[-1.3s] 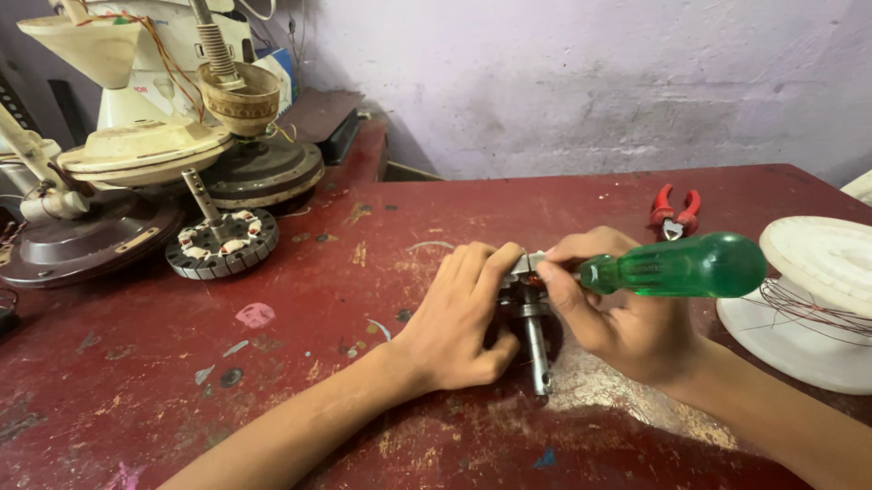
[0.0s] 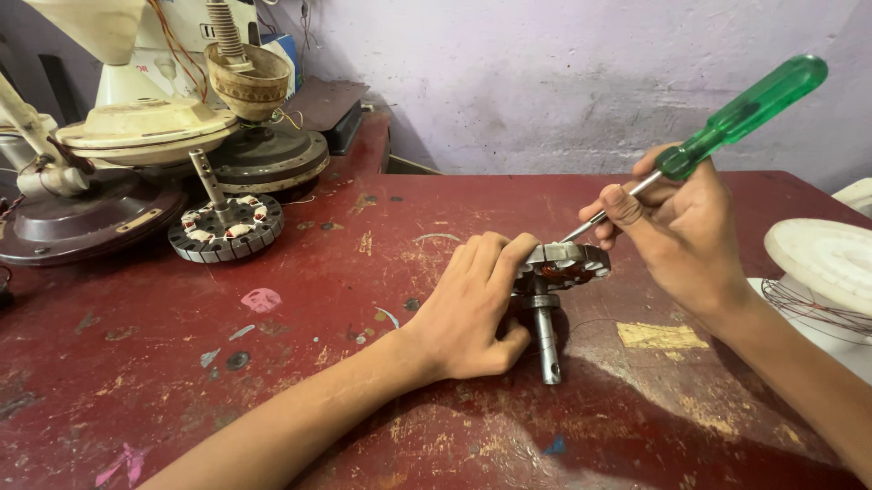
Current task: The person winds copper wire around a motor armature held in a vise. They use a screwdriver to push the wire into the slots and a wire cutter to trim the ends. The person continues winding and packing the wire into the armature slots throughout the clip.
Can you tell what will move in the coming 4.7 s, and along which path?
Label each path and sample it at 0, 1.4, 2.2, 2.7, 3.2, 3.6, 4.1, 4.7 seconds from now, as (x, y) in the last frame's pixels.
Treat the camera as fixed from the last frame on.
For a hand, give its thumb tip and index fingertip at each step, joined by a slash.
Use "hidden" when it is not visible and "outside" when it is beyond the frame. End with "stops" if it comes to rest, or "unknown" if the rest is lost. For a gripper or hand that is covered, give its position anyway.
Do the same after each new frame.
green-handled screwdriver: (702, 147) (596, 180) (579, 260) (564, 272) (572, 283) (632, 182) (634, 81) (623, 119)
left hand: (518, 331)/(529, 240) (511, 330)/(523, 240) (510, 326)/(520, 234) (508, 328)/(513, 236) (510, 328)/(516, 238) (512, 331)/(518, 241) (512, 332)/(511, 242) (509, 336)/(510, 246)
right hand: (610, 186)/(628, 176) (591, 216)/(592, 231) (567, 273)/(547, 240) (562, 277)/(540, 239) (546, 273)/(537, 245) (635, 217)/(599, 201) (603, 91)/(618, 82) (583, 131)/(601, 104)

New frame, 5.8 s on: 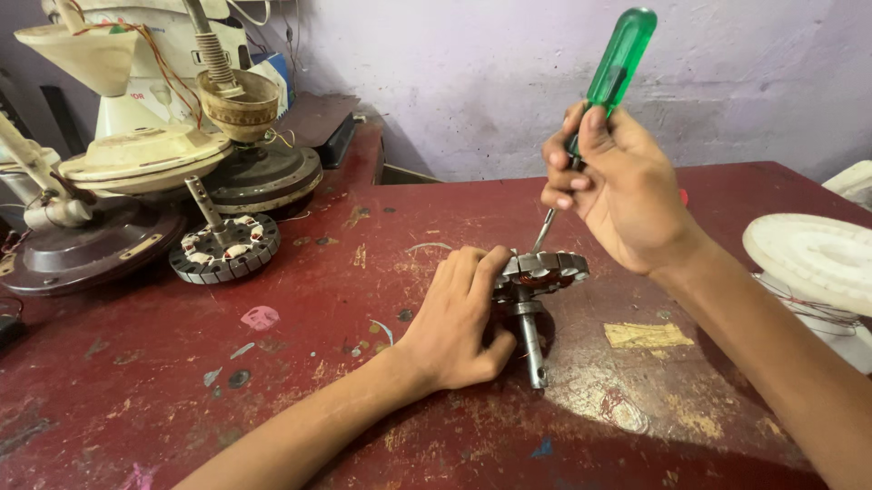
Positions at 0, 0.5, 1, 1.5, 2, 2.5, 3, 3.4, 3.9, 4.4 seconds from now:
green-handled screwdriver: (599, 106) (612, 107) (602, 124) (600, 133) (625, 133) (623, 127) (582, 129) (541, 149) (620, 124) (626, 173)
right hand: (587, 112)/(570, 133) (583, 124)/(582, 157) (581, 153)/(560, 180) (573, 160)/(560, 191) (572, 168)/(564, 193) (575, 159)/(550, 161) (550, 169)/(527, 173) (527, 194)/(509, 177) (584, 158)/(549, 172) (602, 176)/(613, 204)

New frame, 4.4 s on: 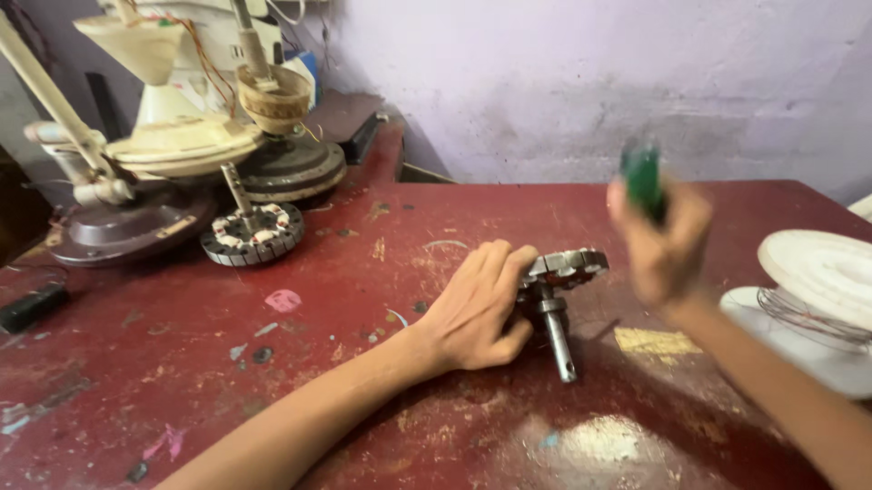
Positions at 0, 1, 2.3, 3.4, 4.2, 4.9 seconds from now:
motor armature with shaft: (549, 282) (532, 280) (534, 279) (540, 270) (529, 281) (532, 281)
green-handled screwdriver: (643, 184) (587, 292) (565, 246) (574, 250) stops
left hand: (521, 324)/(528, 250) (507, 324)/(510, 245) (499, 322)/(508, 240) (488, 315)/(508, 240) (485, 322)/(506, 245) (493, 316)/(514, 244)
right hand: (619, 185)/(628, 213) (535, 269)/(548, 246) (571, 256)/(591, 252) (503, 357)/(517, 339) (478, 379)/(513, 366) (573, 271)/(589, 260)

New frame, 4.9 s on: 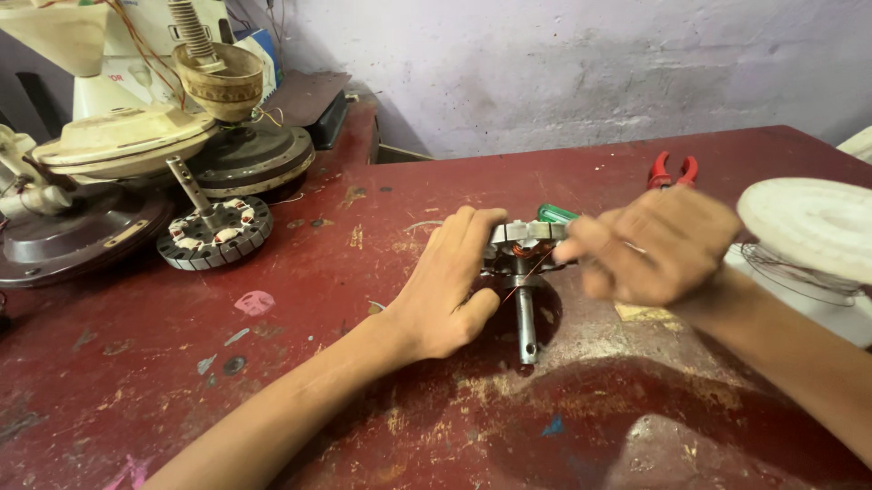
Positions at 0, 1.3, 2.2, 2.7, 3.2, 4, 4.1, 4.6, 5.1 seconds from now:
motor armature with shaft: (523, 256) (521, 253) (517, 253) (520, 256) (529, 243) (527, 242) (523, 238) (521, 260) (521, 260)
white spool of copper wire: (809, 256) (809, 256) (809, 256) (809, 256) (721, 209) (757, 213) (755, 212) (752, 245) (694, 236)
left hand: (486, 297)/(501, 218) (542, 382)/(556, 351) (549, 371)/(562, 314) (543, 265)/(537, 238) (517, 270)/(513, 244) (507, 274)/(509, 261) (511, 279)/(514, 268) (612, 294)/(575, 201) (567, 251)/(535, 293)
right hand: (566, 241)/(581, 227) (606, 167)/(630, 204) (590, 220)/(611, 236) (639, 224)/(638, 210) (725, 103)/(765, 104) (795, 43)/(784, 62) (788, 26)/(770, 48) (563, 218)/(581, 227) (629, 287)/(715, 226)

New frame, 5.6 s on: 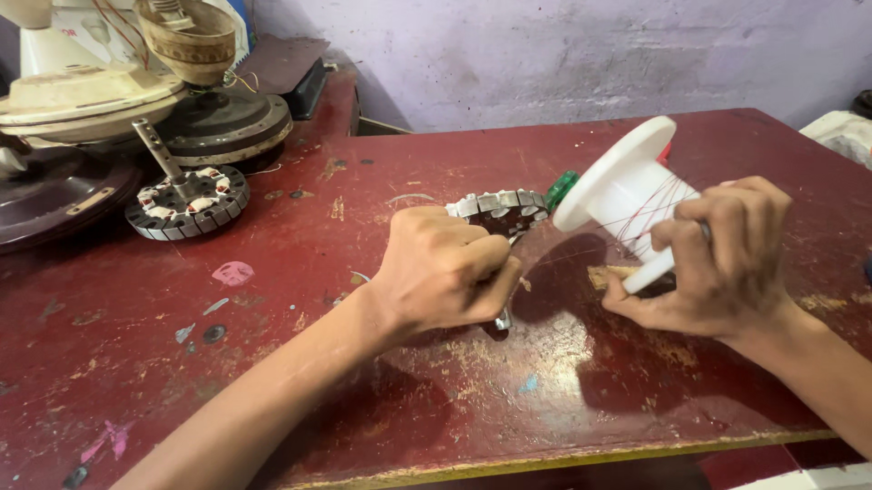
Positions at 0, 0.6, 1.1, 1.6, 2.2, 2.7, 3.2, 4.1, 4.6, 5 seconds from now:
motor armature with shaft: (497, 218) (497, 218) (497, 218) (497, 218) (497, 218) (497, 218) (497, 218) (482, 227) stops
white spool of copper wire: (640, 204) (619, 205) (622, 204) (617, 201) (625, 203) (635, 208) (620, 188) (637, 206) (623, 204) (623, 204)
left hand: (509, 253)/(467, 279) (491, 182)/(458, 225) (501, 192)/(460, 234) (511, 194)/(476, 229) (535, 269)/(510, 277) (537, 236)/(502, 249) (542, 261)/(517, 289) (559, 320)/(522, 321) (546, 335)/(516, 335) (531, 284)/(524, 269)
right hand: (610, 272)/(670, 240) (633, 273)/(604, 201) (642, 253)/(607, 157) (635, 252)/(631, 171) (646, 235)/(628, 166) (622, 212)/(633, 151) (640, 241)/(674, 184) (662, 257)/(666, 192) (667, 298)/(662, 287) (589, 231)/(597, 225)

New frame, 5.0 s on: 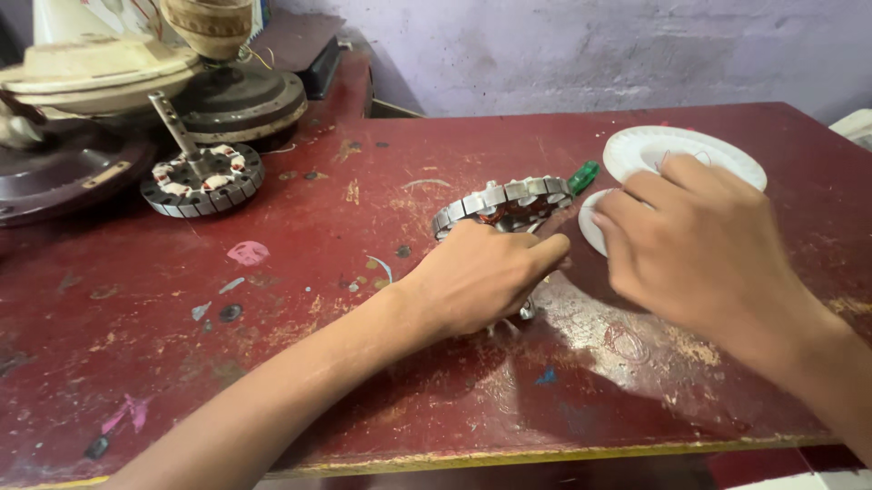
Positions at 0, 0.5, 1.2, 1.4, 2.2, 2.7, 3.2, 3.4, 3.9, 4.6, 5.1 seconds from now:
motor armature with shaft: (504, 211) (506, 212) (517, 207) (522, 208) (514, 210) stops
left hand: (545, 275)/(539, 260) (553, 317)/(515, 298) (532, 273)/(495, 258) (533, 276)/(501, 258) (533, 296)/(498, 277) (532, 308)/(499, 285) (531, 307)/(496, 283) (531, 311)/(501, 283) (531, 319)/(504, 297) (528, 318)/(509, 296) (540, 306)/(500, 297)
right hand: (608, 224)/(616, 218) (631, 76)/(628, 66) (710, 98)/(729, 109) (674, 250)/(685, 246) (717, 92)/(724, 43) (621, 301)/(562, 229) (745, 97)/(762, 60) (770, 149)/(783, 123) (760, 226)/(770, 202) (696, 260)/(720, 229) (690, 257)/(731, 237)

